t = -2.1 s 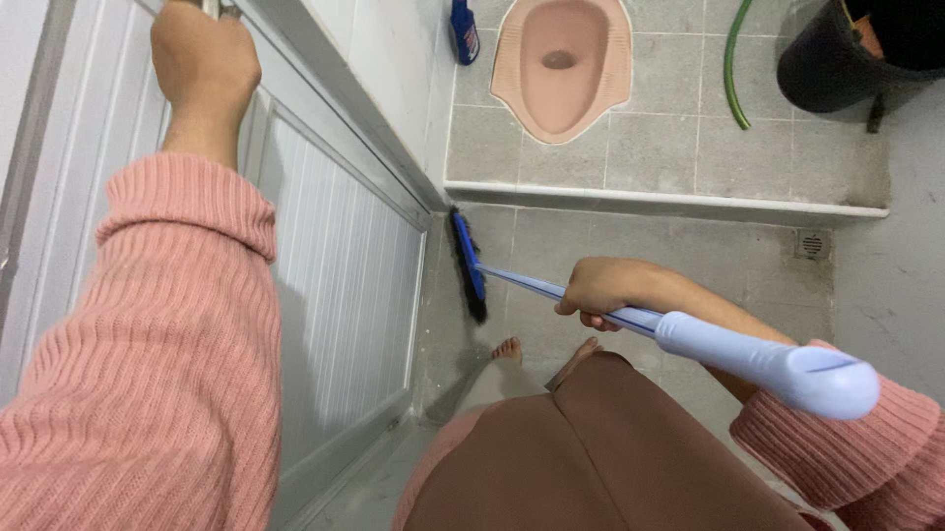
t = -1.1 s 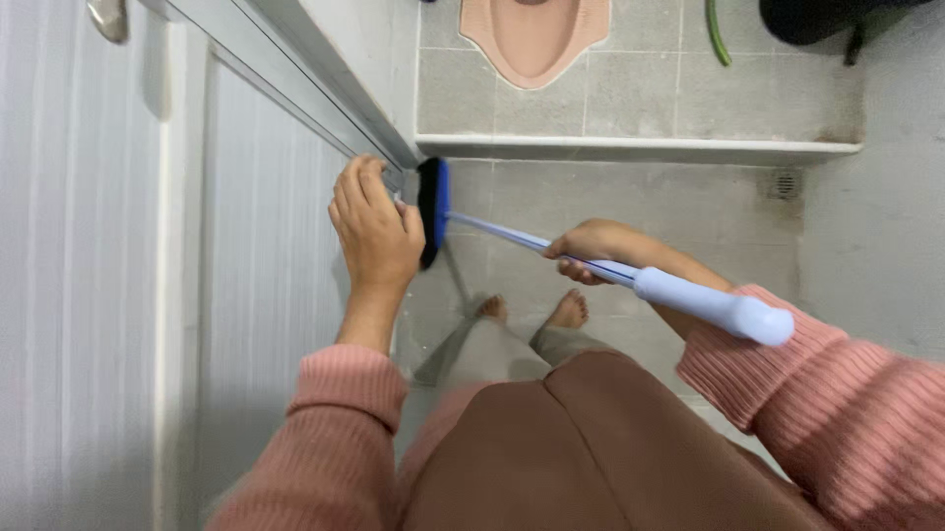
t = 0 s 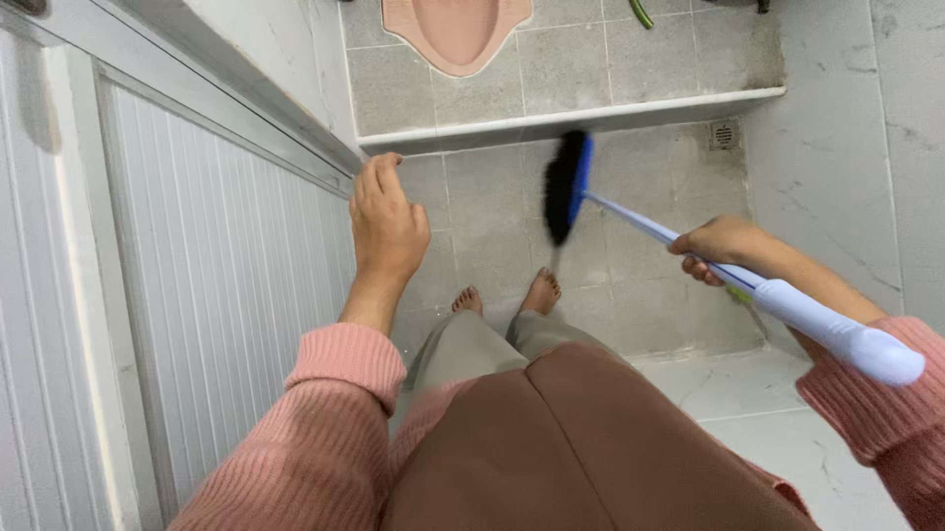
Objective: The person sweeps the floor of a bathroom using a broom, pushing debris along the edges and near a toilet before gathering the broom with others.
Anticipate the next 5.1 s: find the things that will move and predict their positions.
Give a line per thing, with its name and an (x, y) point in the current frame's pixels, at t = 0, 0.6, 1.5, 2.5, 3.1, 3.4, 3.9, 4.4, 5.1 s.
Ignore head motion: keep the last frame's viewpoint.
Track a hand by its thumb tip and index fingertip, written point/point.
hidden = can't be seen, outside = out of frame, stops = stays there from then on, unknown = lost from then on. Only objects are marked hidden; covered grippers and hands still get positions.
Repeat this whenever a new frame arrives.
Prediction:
blue broom with black bristles: (664, 235) (505, 306) (611, 288) (753, 242) (687, 192) (578, 269) (500, 276) (482, 305) (497, 233)
left hand: (408, 207)/(396, 157) (425, 257)/(412, 212) (483, 271)/(492, 240) (672, 220)/(698, 193) (660, 136)/(701, 133) (593, 167)/(630, 180) (546, 192)/(579, 214) (518, 195)/(547, 222) (522, 167)/(549, 194)
right hand: (668, 250)/(673, 262) (527, 326)/(536, 333) (626, 319)/(623, 316) (748, 267)/(751, 278) (671, 198)/(655, 212) (554, 261)/(537, 277) (477, 274)/(464, 277) (459, 296)/(445, 303) (486, 222)/(476, 224)

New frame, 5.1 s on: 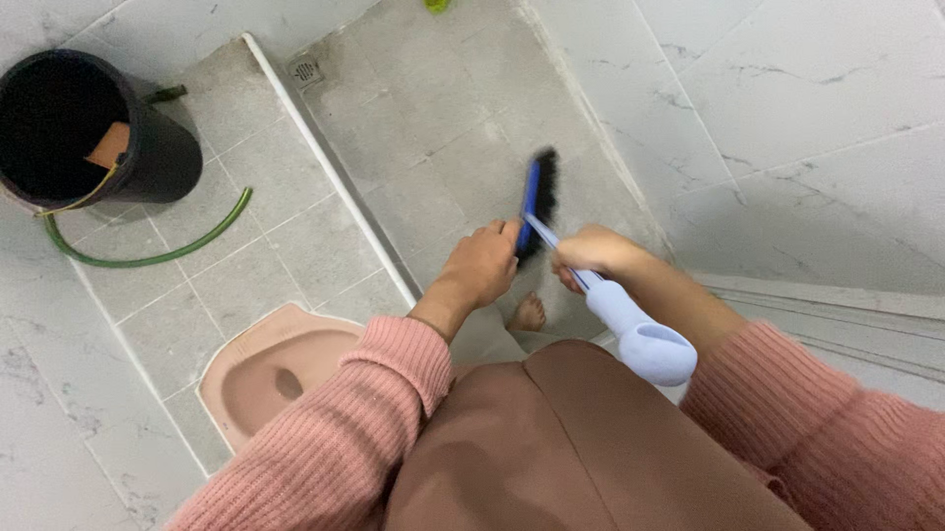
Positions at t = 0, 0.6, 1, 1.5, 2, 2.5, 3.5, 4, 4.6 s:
blue broom with black bristles: (564, 254) (596, 151) (516, 125) (583, 12) outside outside outside outside outside
left hand: (508, 259)/(517, 223) (444, 215)/(450, 177) (402, 204)/(406, 163) (449, 111)/(443, 73) (494, 43)/(479, 10) outside outside outside outside
right hand: (557, 268)/(565, 277) (599, 177)/(610, 188) (528, 146)/(538, 151) (592, 17)/(603, 28) outside outside outside outside outside

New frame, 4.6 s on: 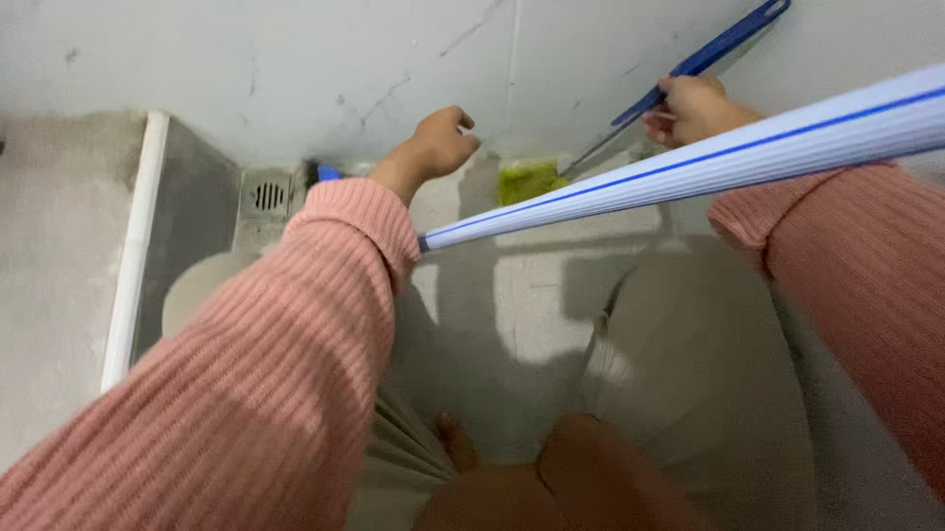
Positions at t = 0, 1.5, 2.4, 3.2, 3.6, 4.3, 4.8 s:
blue broom with black bristles: (591, 196) (764, 180) outside outside outside hidden hidden
toilet brush with blue handle and yellow-green bristles: (650, 100) outside hidden outside outside outside outside

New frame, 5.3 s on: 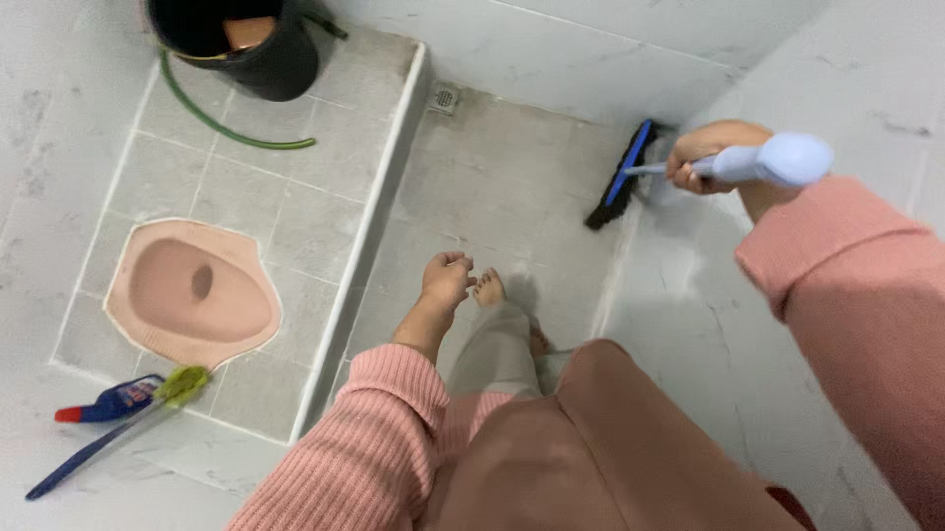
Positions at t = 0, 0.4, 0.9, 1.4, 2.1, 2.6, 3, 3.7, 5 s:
blue broom with black bristles: (679, 168) (679, 182) (635, 146) (646, 179) (577, 171) (632, 251) (511, 192) (519, 244) (580, 89)
left hand: (468, 261)/(464, 255) (466, 215)/(465, 213) (464, 212)/(462, 212) (474, 209)/(473, 211) (476, 227)/(474, 225) (485, 214)/(485, 213) (442, 225)/(443, 224) (425, 232)/(427, 231) (464, 164)/(457, 169)
right hand: (671, 176)/(675, 177) (686, 192)/(695, 203) (625, 145)/(637, 149) (651, 205)/(661, 215) (571, 184)/(582, 185) (627, 269)/(630, 278) (512, 196)/(517, 196) (526, 253)/(527, 261) (591, 91)/(588, 103)

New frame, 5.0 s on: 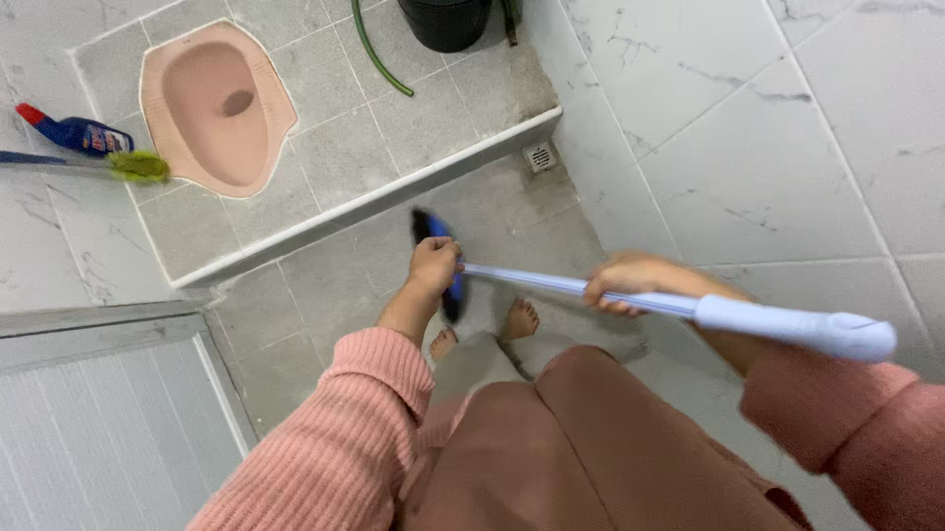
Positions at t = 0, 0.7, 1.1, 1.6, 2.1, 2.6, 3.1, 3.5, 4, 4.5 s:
blue broom with black bristles: (583, 289) (608, 303) (630, 263) (695, 300) (676, 261) (586, 235) (654, 222) (619, 207) (158, 248) outside
left hand: (455, 247)/(453, 241) (462, 245)/(460, 241) (465, 245)/(463, 241) (489, 239)/(488, 237) (489, 244)/(486, 241) (457, 238)/(451, 232) (460, 209)/(456, 202) (463, 246)/(438, 199) (179, 294)/(171, 284) outside
right hand: (587, 301)/(581, 304) (624, 321)/(621, 325) (644, 291)/(652, 294) (714, 325)/(707, 312) (680, 283)/(687, 289) (593, 254)/(601, 264) (649, 243)/(674, 260) (665, 244)/(713, 242) (99, 225)/(113, 258) outside

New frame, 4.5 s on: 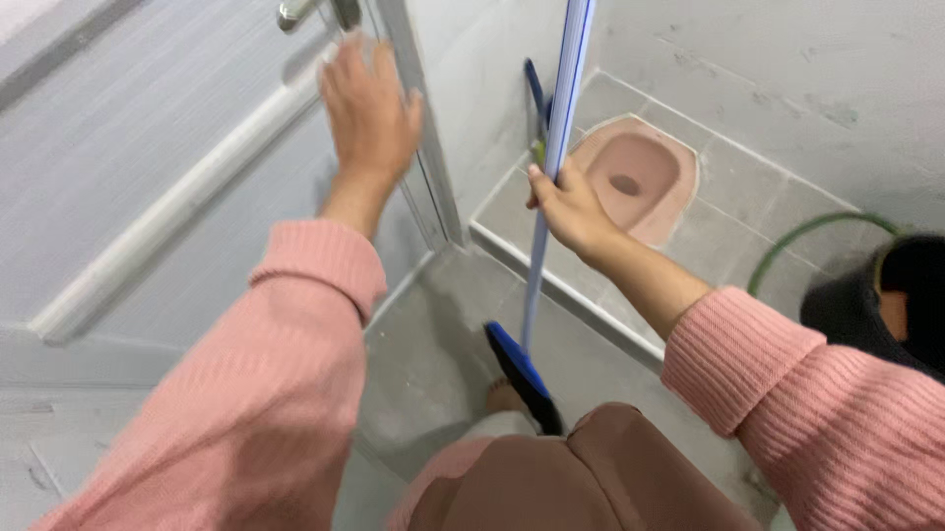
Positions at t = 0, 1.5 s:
blue broom with black bristles: (551, 177) (591, 128)
left hand: (415, 95)/(386, 45) (417, 84)/(412, 101)
right hand: (529, 166)/(532, 170) (562, 124)/(574, 152)

